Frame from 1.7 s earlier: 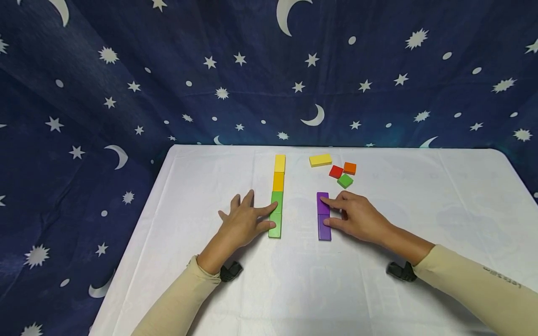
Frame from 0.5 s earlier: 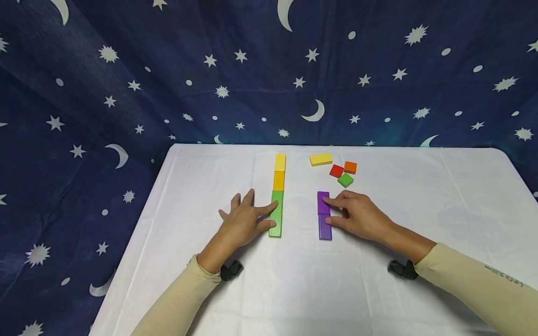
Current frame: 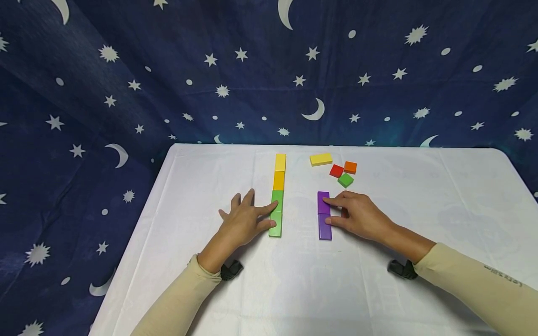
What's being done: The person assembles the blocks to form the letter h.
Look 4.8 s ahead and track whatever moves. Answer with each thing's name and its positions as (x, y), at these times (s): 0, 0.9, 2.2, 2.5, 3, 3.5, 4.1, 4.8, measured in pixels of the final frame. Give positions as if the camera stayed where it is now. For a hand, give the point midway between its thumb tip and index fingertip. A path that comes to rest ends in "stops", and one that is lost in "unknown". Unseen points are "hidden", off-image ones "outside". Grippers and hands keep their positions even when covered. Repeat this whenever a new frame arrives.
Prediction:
yellow rectangular block: (321, 160) (321, 160) (321, 160) (322, 161) (321, 161) (322, 157) (321, 169) (324, 174)
right hand: (328, 213) (326, 180) (323, 157) (323, 160) (322, 158) (322, 151) (323, 164) (327, 171)

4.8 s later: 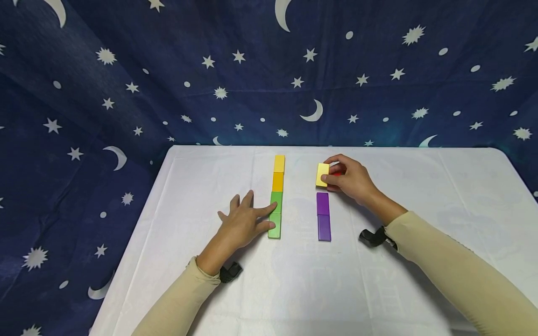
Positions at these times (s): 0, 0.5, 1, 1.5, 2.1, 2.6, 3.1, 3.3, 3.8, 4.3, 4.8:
right hand: (326, 171) (326, 174) (327, 176) (325, 177) (325, 177) (327, 182) (327, 182) (324, 189) (325, 211) (325, 212) (325, 188)

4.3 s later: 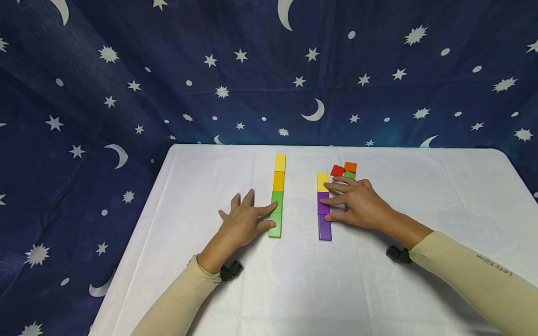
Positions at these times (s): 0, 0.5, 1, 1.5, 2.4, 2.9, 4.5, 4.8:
yellow rectangular block: (323, 182) (323, 182) (322, 181) (317, 177) (300, 171) (297, 172) stops
right hand: (326, 211) (326, 188) (324, 184) (317, 174) (301, 168) stops

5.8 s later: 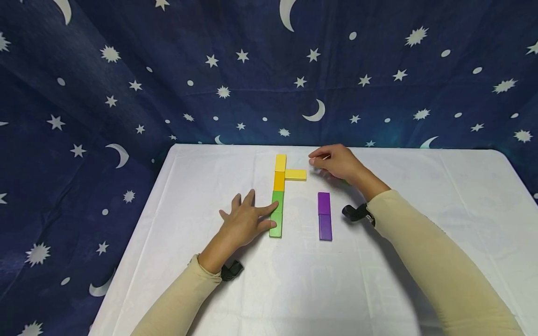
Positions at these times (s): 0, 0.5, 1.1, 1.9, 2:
right hand: (312, 160) (342, 162) (343, 170) (335, 170) (333, 168)

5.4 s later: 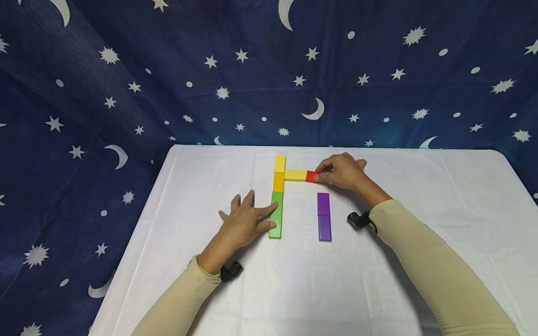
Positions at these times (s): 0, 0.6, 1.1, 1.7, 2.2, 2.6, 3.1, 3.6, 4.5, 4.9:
orange square block: hidden hidden hidden (349, 169) (349, 169) (349, 168) (349, 168) (349, 169) (333, 174) (329, 177)
right hand: (320, 175) (319, 175) (322, 173) (342, 154) (357, 155) (357, 164) (355, 166) (357, 168) (339, 172) (333, 175)

